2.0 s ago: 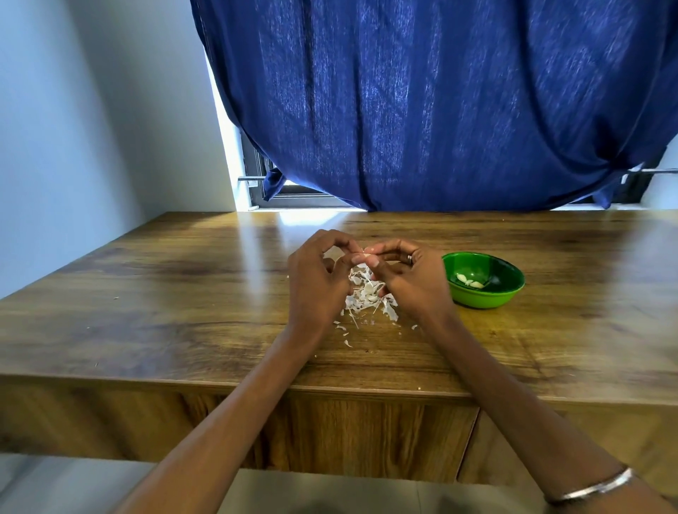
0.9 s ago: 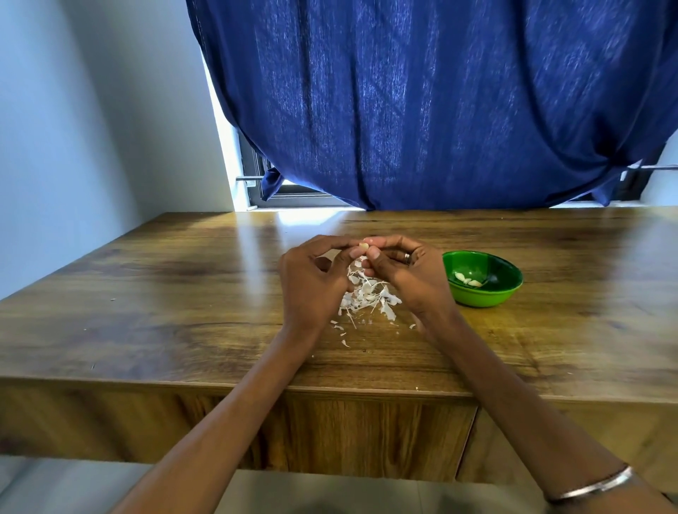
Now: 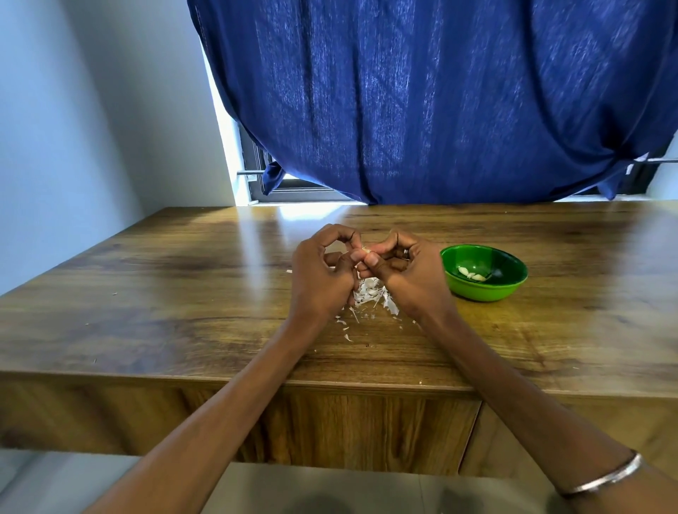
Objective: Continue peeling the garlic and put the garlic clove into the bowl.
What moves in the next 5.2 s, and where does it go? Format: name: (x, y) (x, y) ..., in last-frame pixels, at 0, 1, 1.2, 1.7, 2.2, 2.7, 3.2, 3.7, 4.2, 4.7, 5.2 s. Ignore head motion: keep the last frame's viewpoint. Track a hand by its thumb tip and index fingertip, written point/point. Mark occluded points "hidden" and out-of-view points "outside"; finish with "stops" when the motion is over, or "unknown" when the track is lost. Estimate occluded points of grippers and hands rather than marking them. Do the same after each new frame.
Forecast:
small pale garlic clove: (363, 251) (367, 241) (361, 242) (363, 243) (359, 238) (365, 244) (364, 255) (363, 244) (364, 244) (368, 239) (372, 240)
left hand: (350, 256)/(356, 253) (360, 242)/(361, 242) (354, 240)/(355, 241) (354, 240)/(360, 236) (357, 239)/(348, 238) (359, 248)/(355, 250) (362, 257)/(356, 259) (350, 252)/(358, 248) (347, 249)/(354, 242) (360, 240)/(355, 228) (358, 244)/(365, 239)
right hand: (364, 261)/(368, 258) (365, 251)/(372, 242) (368, 251)/(367, 239) (366, 249)/(371, 232) (362, 252)/(368, 230) (365, 252)/(365, 242) (363, 260)/(367, 255) (362, 251)/(363, 238) (364, 250)/(363, 243) (369, 247)/(372, 238) (367, 248)/(372, 241)

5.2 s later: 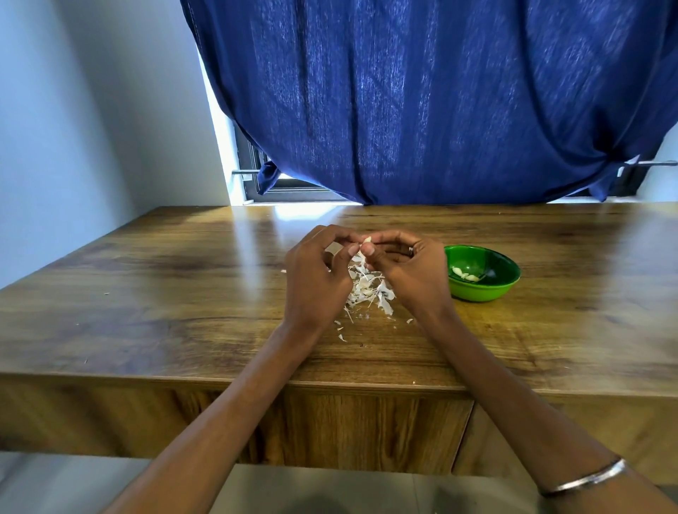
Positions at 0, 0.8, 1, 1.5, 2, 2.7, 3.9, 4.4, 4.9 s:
small pale garlic clove: (367, 241) (370, 238) (369, 241) (362, 241) (364, 236) (425, 223) hidden hidden hidden
garlic clove with papery skin: hidden hidden hidden hidden hidden hidden (348, 269) (359, 235) (358, 244)
left hand: (353, 244)/(359, 239) (362, 243)/(363, 235) (364, 243)/(358, 238) (355, 242)/(349, 242) (353, 240)/(349, 241) (346, 251)/(347, 247) (292, 242)/(300, 235) (312, 233)/(320, 226) (348, 243)/(360, 228)
right hand: (362, 248)/(367, 241) (367, 246)/(371, 233) (366, 248)/(371, 240) (361, 249)/(362, 235) (363, 242)/(365, 239) (431, 224)/(428, 215) (343, 274)/(348, 270) (358, 240)/(360, 230) (365, 248)/(362, 235)

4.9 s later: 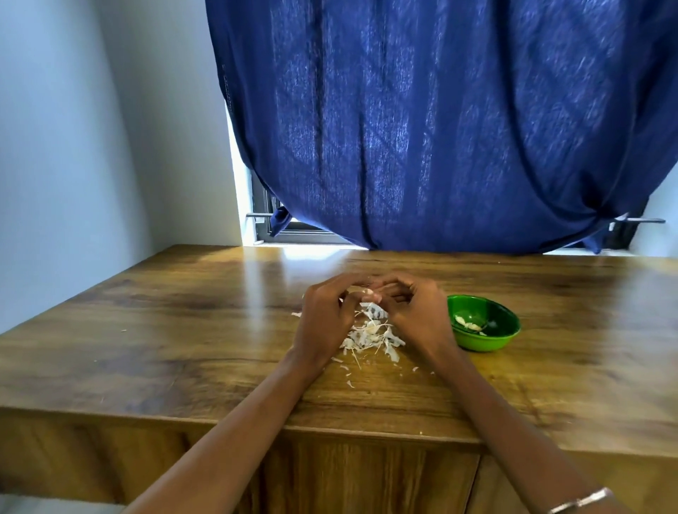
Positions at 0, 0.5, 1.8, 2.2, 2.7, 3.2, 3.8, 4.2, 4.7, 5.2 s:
garlic clove with papery skin: (367, 291) (363, 293) (372, 296) (376, 299) (375, 301) (374, 293) (369, 292) (375, 287) (377, 282) (371, 286)
left hand: (357, 290)/(368, 277) (357, 288)/(356, 274) (362, 294)/(371, 289) (373, 295)/(367, 293) (367, 297)/(373, 293) (362, 293)/(379, 288) (351, 289)/(366, 281) (354, 283)/(362, 280) (374, 287)/(373, 278) (369, 282)/(367, 282)
right hand: (373, 296)/(371, 284) (380, 305)/(365, 296) (377, 297)/(373, 290) (375, 301)/(372, 297) (376, 308)/(367, 307) (376, 305)/(367, 303) (369, 300)/(364, 292) (374, 292)/(371, 284) (377, 285)/(375, 278) (371, 290)/(374, 283)

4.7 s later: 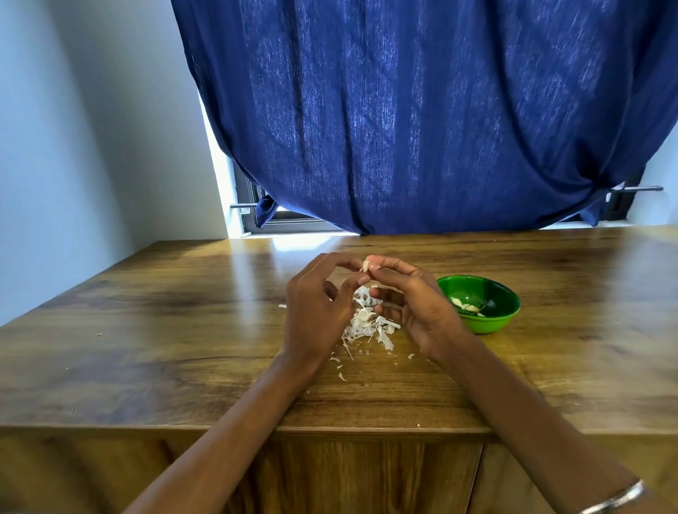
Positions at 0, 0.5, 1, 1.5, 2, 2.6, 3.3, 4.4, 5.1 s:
garlic clove with papery skin: (366, 266) (359, 271) (358, 274) (356, 275) (351, 272) (349, 270) (364, 263) (358, 266) (349, 272)
left hand: (362, 271)/(360, 262) (357, 267)/(355, 267) (358, 270)/(355, 278) (354, 273)/(359, 282) (346, 268)/(353, 276) (342, 267)/(337, 273) (348, 269)/(352, 261) (350, 265)/(348, 264) (351, 272)/(347, 278)
right hand: (366, 269)/(363, 262) (360, 275)/(363, 268) (354, 277)/(359, 277) (360, 281)/(362, 282) (355, 288)/(359, 279) (351, 273)/(355, 268) (365, 264)/(365, 254) (356, 272)/(359, 263) (347, 278)/(350, 273)

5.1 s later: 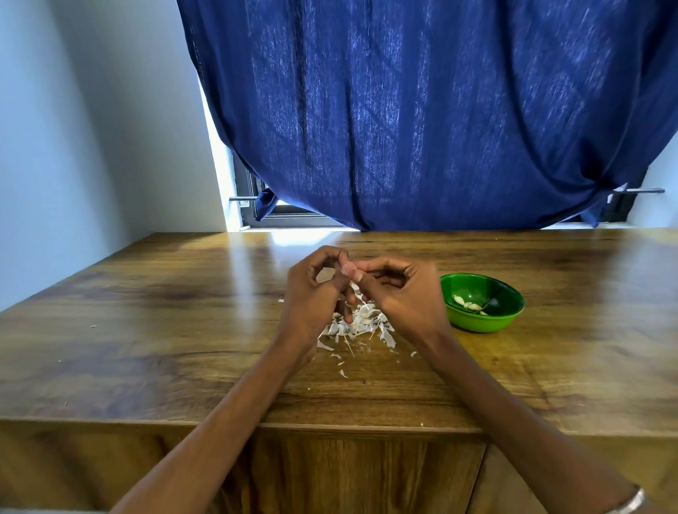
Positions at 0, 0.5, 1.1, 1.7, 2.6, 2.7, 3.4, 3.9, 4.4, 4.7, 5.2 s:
left hand: (354, 268)/(350, 273) (349, 262)/(357, 272) (346, 260)/(347, 269) (337, 258)/(342, 254) (348, 263)/(346, 259) (347, 262)/(347, 259) (355, 262)/(350, 263) (349, 265)/(349, 271) (352, 267)/(349, 271) (348, 267)/(349, 274) (349, 273)/(350, 276)

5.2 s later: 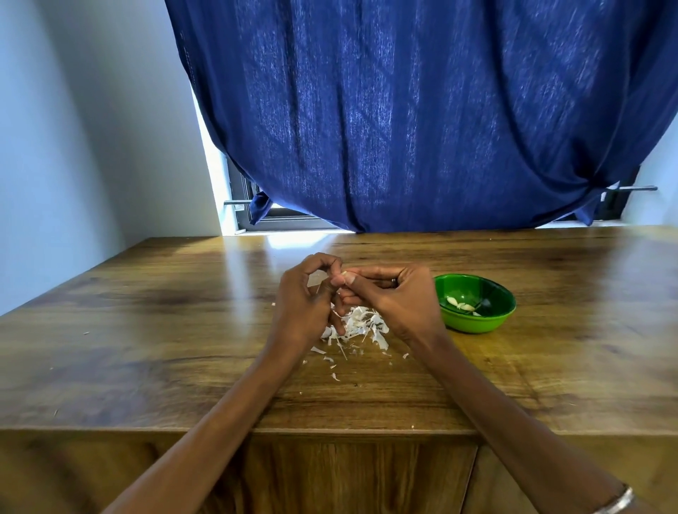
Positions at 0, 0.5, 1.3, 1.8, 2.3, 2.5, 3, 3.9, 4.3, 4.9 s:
garlic clove with papery skin: (341, 276) (345, 266) (348, 268) (353, 269) (355, 266) (356, 267) (356, 270) (361, 264) (351, 272) (340, 268)
left hand: (340, 276)/(341, 279) (334, 265)/(338, 271) (340, 262)/(332, 264) (330, 261)/(339, 258) (353, 266)/(347, 258) (348, 267)/(344, 262) (349, 268)/(347, 265) (339, 276)/(348, 272) (346, 264)/(347, 266) (331, 266)/(338, 259)
right hand: (345, 278)/(345, 272) (351, 269)/(346, 266) (351, 272)/(348, 268) (356, 270)/(353, 268) (357, 272)/(355, 265) (358, 272)/(355, 265) (357, 275)/(350, 269) (364, 269)/(356, 260) (348, 274)/(352, 268) (345, 296)/(345, 282)

